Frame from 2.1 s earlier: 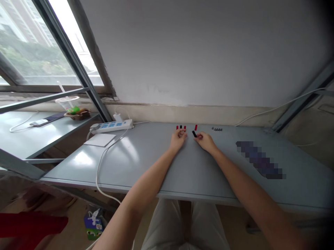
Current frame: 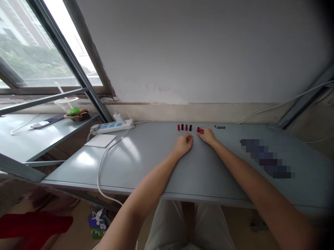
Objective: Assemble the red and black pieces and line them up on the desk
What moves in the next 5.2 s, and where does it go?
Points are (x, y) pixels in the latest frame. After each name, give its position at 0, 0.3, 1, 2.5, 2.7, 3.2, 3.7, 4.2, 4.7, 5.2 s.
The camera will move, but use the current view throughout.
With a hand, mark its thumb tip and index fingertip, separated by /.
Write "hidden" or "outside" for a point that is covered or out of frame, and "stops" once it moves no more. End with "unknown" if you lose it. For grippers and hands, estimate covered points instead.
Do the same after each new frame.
small red piece: (198, 129) (196, 135) (192, 135) (195, 129) stops
left hand: (191, 140)/(194, 138) (193, 139)/(193, 130) (189, 135)/(191, 133) (186, 134)/(188, 136) (188, 136)/(189, 138) (191, 142)/(191, 138) stops
right hand: (197, 133)/(198, 133) (195, 139)/(196, 139) (198, 138)/(197, 136) (193, 133)/(193, 132) (194, 133)/(195, 131) (198, 140)/(198, 135) stops

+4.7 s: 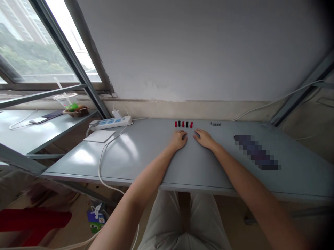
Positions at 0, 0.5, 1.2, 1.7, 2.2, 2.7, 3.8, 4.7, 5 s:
small red piece: (192, 125) (192, 125) (191, 125) (191, 132) (185, 128) (192, 135) (198, 123) stops
left hand: (187, 138)/(188, 134) (187, 137)/(188, 134) (187, 138)/(188, 134) (189, 134)/(189, 128) (183, 127)/(184, 127) (189, 136)/(191, 134) (188, 136)/(190, 135) (191, 133)/(188, 121) (187, 126)/(189, 125)
right hand: (194, 136)/(194, 131) (194, 135)/(194, 131) (189, 129)/(190, 128) (193, 135)/(192, 135) (195, 136)/(195, 136) (191, 137)/(190, 138) (197, 126)/(198, 126) (196, 133)/(197, 135) (197, 131)/(197, 133)

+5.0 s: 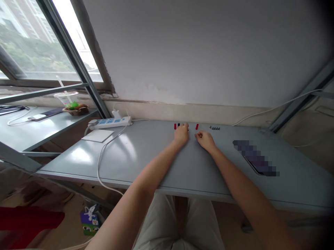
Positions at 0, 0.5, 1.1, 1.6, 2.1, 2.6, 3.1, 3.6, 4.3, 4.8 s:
small black piece: (186, 125) (189, 132) (188, 132) (187, 135) (191, 138) (194, 134) (199, 128) stops
left hand: (186, 129)/(189, 128) (185, 132)/(186, 130) (184, 131)/(185, 130) (185, 134)/(186, 133) (190, 138)/(192, 136) (190, 137)/(191, 131) (190, 139)/(192, 136) (190, 139)/(193, 137) (188, 139)/(191, 136) (185, 134)/(183, 121)
right hand: (196, 134)/(196, 137) (193, 130)/(194, 136) (192, 135)/(192, 134) (193, 137)/(193, 137) (192, 141)/(191, 140) (193, 137)/(194, 138) (198, 131)/(199, 132) (196, 131)/(197, 132) (199, 131)/(199, 132) (198, 136)/(200, 137)

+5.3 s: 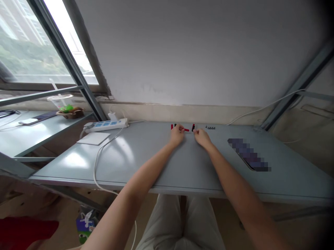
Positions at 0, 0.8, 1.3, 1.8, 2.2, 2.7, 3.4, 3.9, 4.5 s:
small black piece: (175, 125) (175, 125) (175, 125) (175, 125) (175, 125) (175, 125) (175, 125) (180, 127) (185, 129)
small red piece: (186, 130) (187, 132) (185, 133) (182, 131) (190, 132) (192, 129) stops
left hand: (183, 130)/(184, 129) (184, 132)/(184, 130) (181, 130)/(182, 131) (184, 132)/(184, 132) (191, 135)/(191, 135) (192, 131)/(192, 132) (190, 135)/(190, 131) (177, 133)/(175, 121) (181, 130)/(183, 127)
right hand: (194, 131)/(194, 134) (190, 129)/(191, 134) (189, 136)/(187, 134) (193, 137)/(192, 135) (197, 134)/(197, 134) (196, 134)/(196, 133) (196, 133)/(197, 133) (196, 137)/(198, 138) (192, 130)/(191, 134)

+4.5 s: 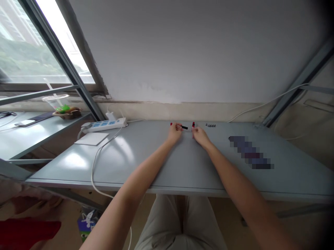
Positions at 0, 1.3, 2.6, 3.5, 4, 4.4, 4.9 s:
small black piece: (185, 128) (183, 131) (184, 133) (192, 129) stops
left hand: (180, 128)/(182, 126) (178, 131)/(180, 129) (187, 135)/(185, 136) (193, 133)/(192, 133) (193, 133)/(191, 133) (192, 132)/(189, 130) (175, 127)/(176, 121)
right hand: (192, 128)/(191, 132) (189, 131)/(189, 130) (198, 136)/(197, 134) stops

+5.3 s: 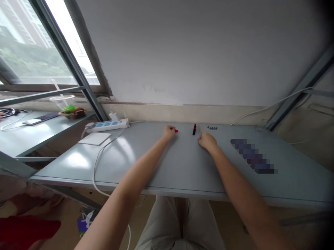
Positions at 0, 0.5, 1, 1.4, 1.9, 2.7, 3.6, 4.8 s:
small red piece: (176, 131) (183, 134) (182, 134) (182, 133) (187, 136) (194, 134) (187, 134) (189, 134)
left hand: (175, 129)/(177, 129) (182, 132)/(185, 133) (180, 131)/(183, 132) (185, 134)/(185, 133) (190, 139)/(189, 138) (196, 137)/(193, 137) (185, 134)/(185, 134) (189, 134)/(187, 135)
right hand: (198, 138)/(199, 139) (189, 132)/(188, 138) (186, 135)/(186, 134) (189, 136)/(188, 134) (199, 138)/(200, 138) (199, 138)/(200, 137) (198, 137)/(199, 137) (194, 137)/(193, 133)

